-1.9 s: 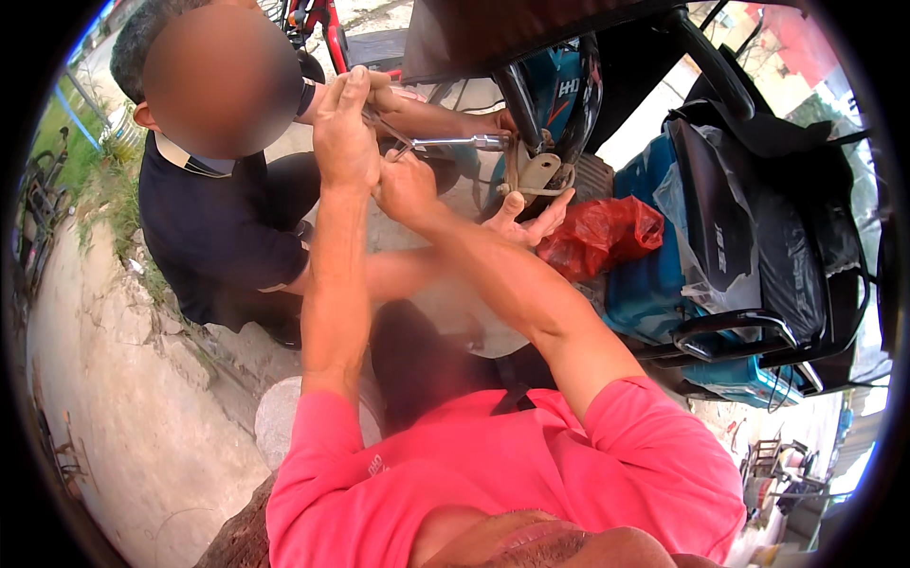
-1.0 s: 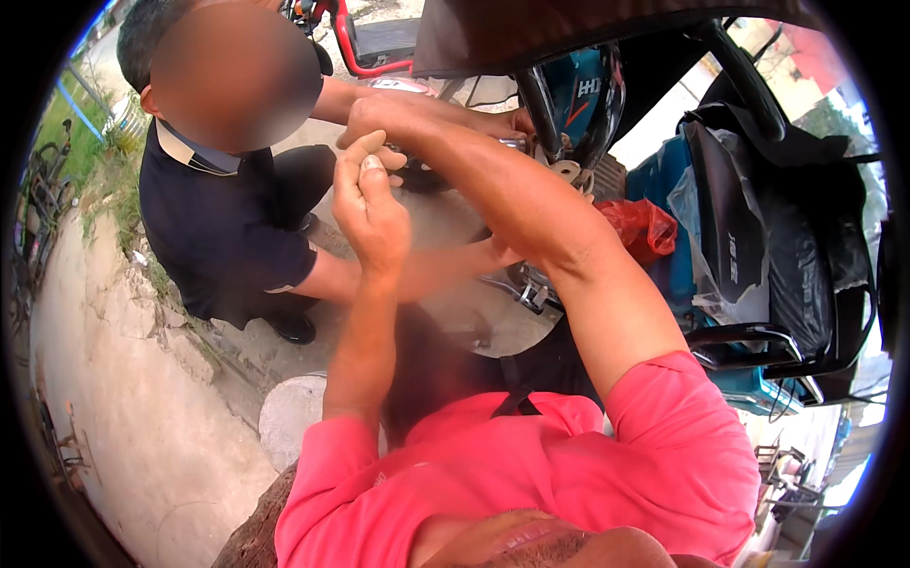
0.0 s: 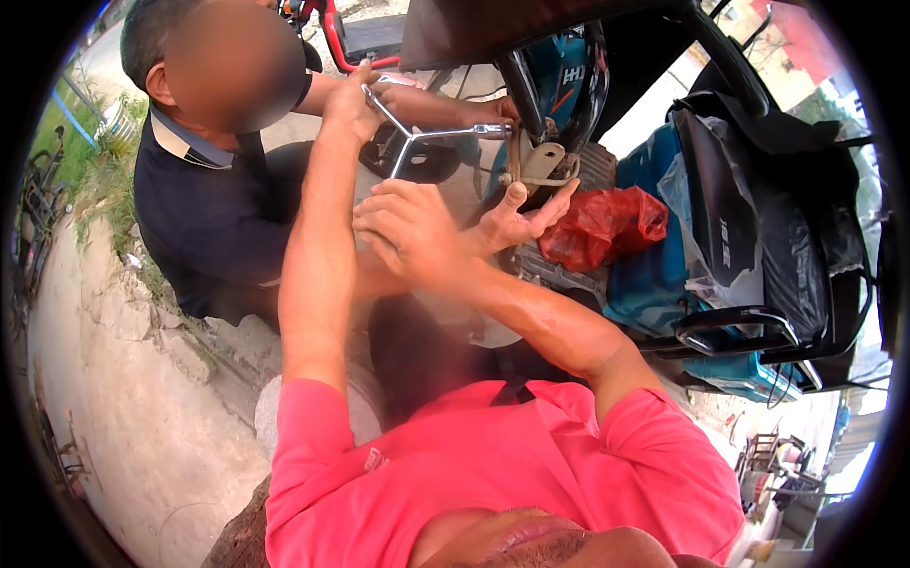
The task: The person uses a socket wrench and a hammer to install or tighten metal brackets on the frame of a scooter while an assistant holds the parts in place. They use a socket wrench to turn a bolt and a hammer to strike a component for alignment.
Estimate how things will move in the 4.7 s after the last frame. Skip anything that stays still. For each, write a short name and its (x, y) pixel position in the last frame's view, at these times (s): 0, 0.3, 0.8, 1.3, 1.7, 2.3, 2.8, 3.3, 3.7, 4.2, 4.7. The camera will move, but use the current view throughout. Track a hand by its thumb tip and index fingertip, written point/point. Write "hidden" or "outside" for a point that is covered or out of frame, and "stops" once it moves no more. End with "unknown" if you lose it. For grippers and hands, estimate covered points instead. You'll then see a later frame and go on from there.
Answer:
chrome Y-shaped socket wrench: (412, 136) (411, 134) (404, 139) (409, 141) (410, 141) (417, 131) (414, 131) (407, 139) (408, 138) (416, 137) (465, 132)
left hand: (362, 60)/(378, 76) (348, 45)/(372, 63) (333, 101)/(370, 106) (364, 99)/(382, 105) (362, 192)/(377, 184) (361, 98)/(377, 109) (357, 47)/(384, 73) (349, 85)/(375, 121) (350, 90)/(369, 125) (352, 194)/(382, 203) (370, 116)/(387, 136)
right hand: (368, 238)/(363, 224) (376, 196)/(373, 192) (392, 197)/(387, 194) (333, 131)/(349, 134) (354, 110)/(375, 119) (349, 186)/(358, 175) (377, 186)/(371, 181) (420, 122)/(413, 116) (352, 129)/(363, 136) (358, 84)/(368, 95) (345, 113)/(349, 105)

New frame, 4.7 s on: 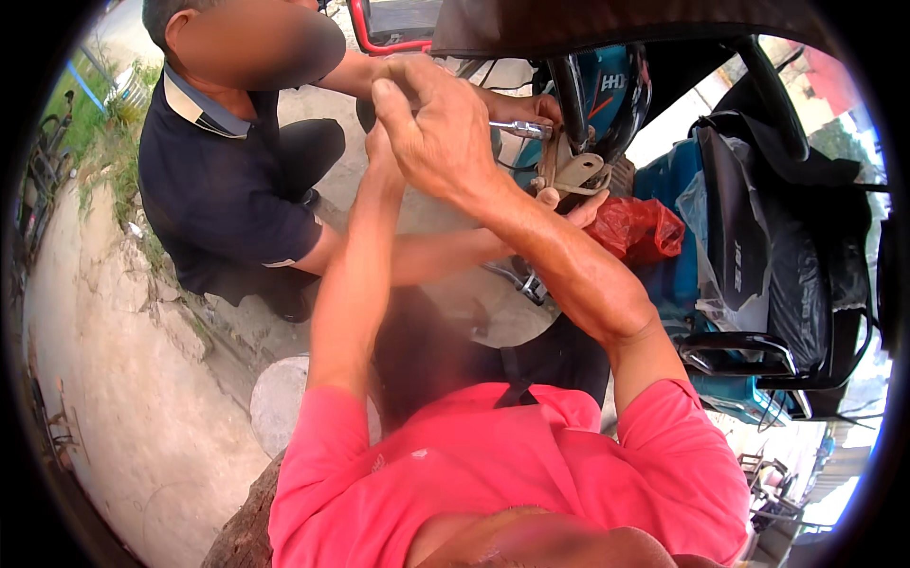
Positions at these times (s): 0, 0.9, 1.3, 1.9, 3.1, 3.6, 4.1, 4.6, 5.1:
chrome Y-shaped socket wrench: (498, 126) (444, 127) (445, 131) (431, 137) (446, 123) (445, 126) (444, 132) (429, 139) (444, 123)
left hand: (396, 99)/(410, 121) (380, 55)/(409, 98) (377, 41)/(420, 76) (367, 64)/(410, 102) outside/(400, 19) (365, 47)/(400, 78) (366, 34)/(413, 58) (359, 127)/(410, 142) (382, 163)/(397, 161)
right hand: (379, 93)/(382, 85) (389, 165)/(390, 159) (447, 105)/(444, 96) (378, 117)/(391, 120) (394, 227)/(390, 217) (399, 173)/(398, 167) (392, 123)/(388, 130) (393, 143)/(399, 150) (390, 35)/(391, 41)

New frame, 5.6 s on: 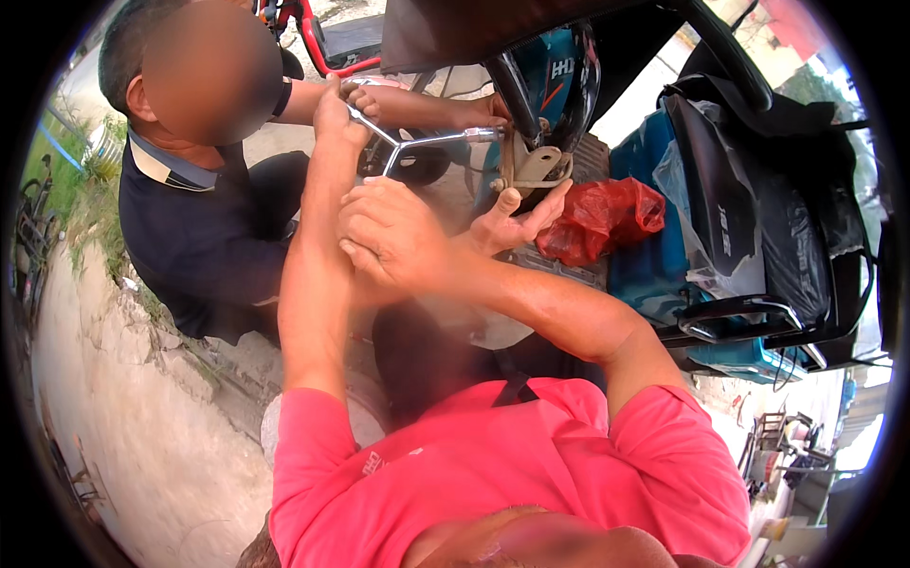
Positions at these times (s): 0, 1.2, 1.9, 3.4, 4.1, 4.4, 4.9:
chrome Y-shaped socket wrench: (400, 145) (394, 159) (399, 128) (406, 133) (401, 137) (398, 135) (471, 147)
left hand: (334, 72)/(350, 85) (327, 163)/(360, 193) (339, 176)/(358, 172) (371, 44)/(376, 55) (353, 80)/(373, 89) (351, 65)/(365, 69) (341, 60)/(363, 74)
right hand: (351, 247)/(353, 233) (375, 155)/(396, 154) (340, 61)/(349, 60) (365, 237)/(359, 223) (367, 216)/(356, 201) (471, 139)/(462, 119) (495, 130)/(485, 120)

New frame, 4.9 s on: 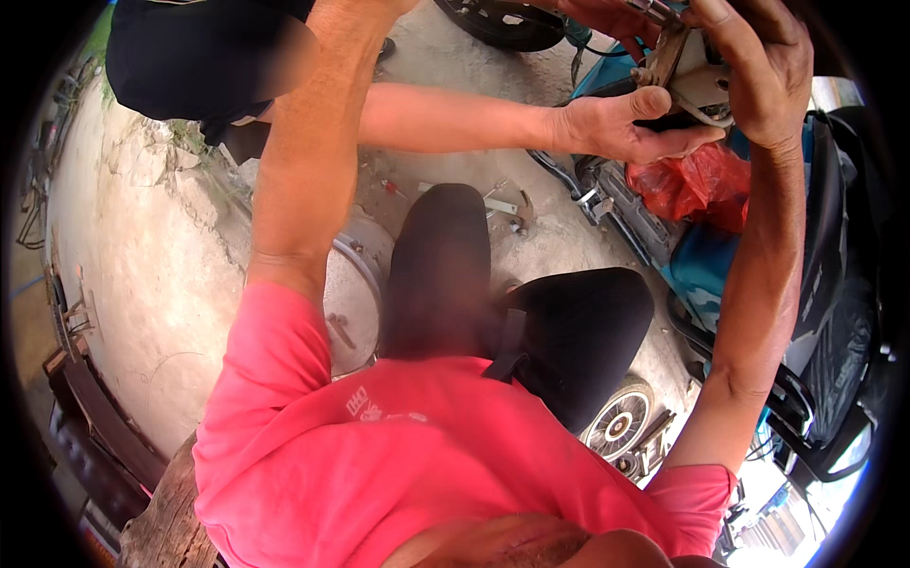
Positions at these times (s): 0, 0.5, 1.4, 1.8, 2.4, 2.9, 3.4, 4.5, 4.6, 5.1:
chrome Y-shaped socket wrench: (643, 7) outside outside outside outside outside outside outside outside outside
right hand: (713, 1)/outside outside unknown

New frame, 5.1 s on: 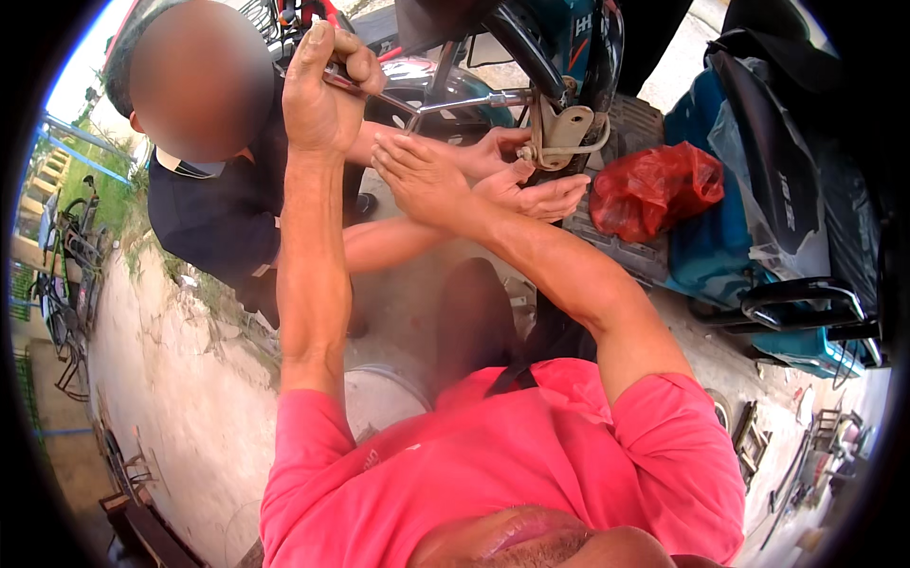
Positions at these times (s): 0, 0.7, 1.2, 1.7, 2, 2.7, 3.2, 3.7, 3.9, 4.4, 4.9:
chrome Y-shaped socket wrench: (419, 111) (373, 109) (405, 177) (411, 175) (407, 177) (416, 169) (410, 179) (403, 173) (411, 171) (402, 161) (418, 164)
left hand: (313, 27)/(346, 44) (381, 92)/(396, 101) (410, 151)/(419, 171) (412, 153)/(429, 169) (414, 156)/(438, 162) (451, 171)/(456, 164) (441, 192)/(438, 191) (410, 144)/(390, 139) (396, 124)/(371, 114) (368, 176)/(347, 170) (362, 178)/(362, 183)
right hand: (397, 183)/(379, 160) (494, 273)/(486, 263) (507, 280)/(497, 274) (502, 286)/(492, 280) (498, 289)/(488, 283) (453, 264)/(439, 251) (291, 102)/(304, 107) (309, 263)/(304, 248) (357, 304)/(353, 295) (374, 192)/(375, 177) (385, 240)/(384, 231)

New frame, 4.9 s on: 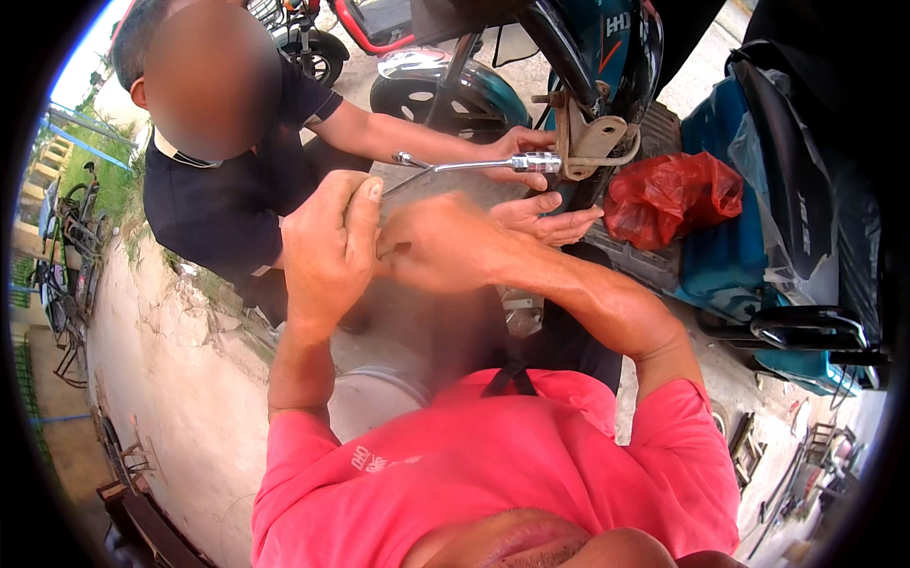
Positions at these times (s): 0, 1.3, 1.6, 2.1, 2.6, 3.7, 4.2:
left hand: (369, 184)/(369, 188) (377, 202)/(401, 199) (362, 112)/(377, 114) (318, 134)/(377, 149) (287, 180)/(368, 168) (374, 193)/(387, 179) (331, 53)/(365, 57)
right hand: (392, 248)/(391, 236) (305, 64)/(313, 84) (343, 282)/(320, 258) (384, 222)/(369, 210) (410, 152)/(408, 144) (319, 73)/(336, 76) (390, 305)/(395, 297)

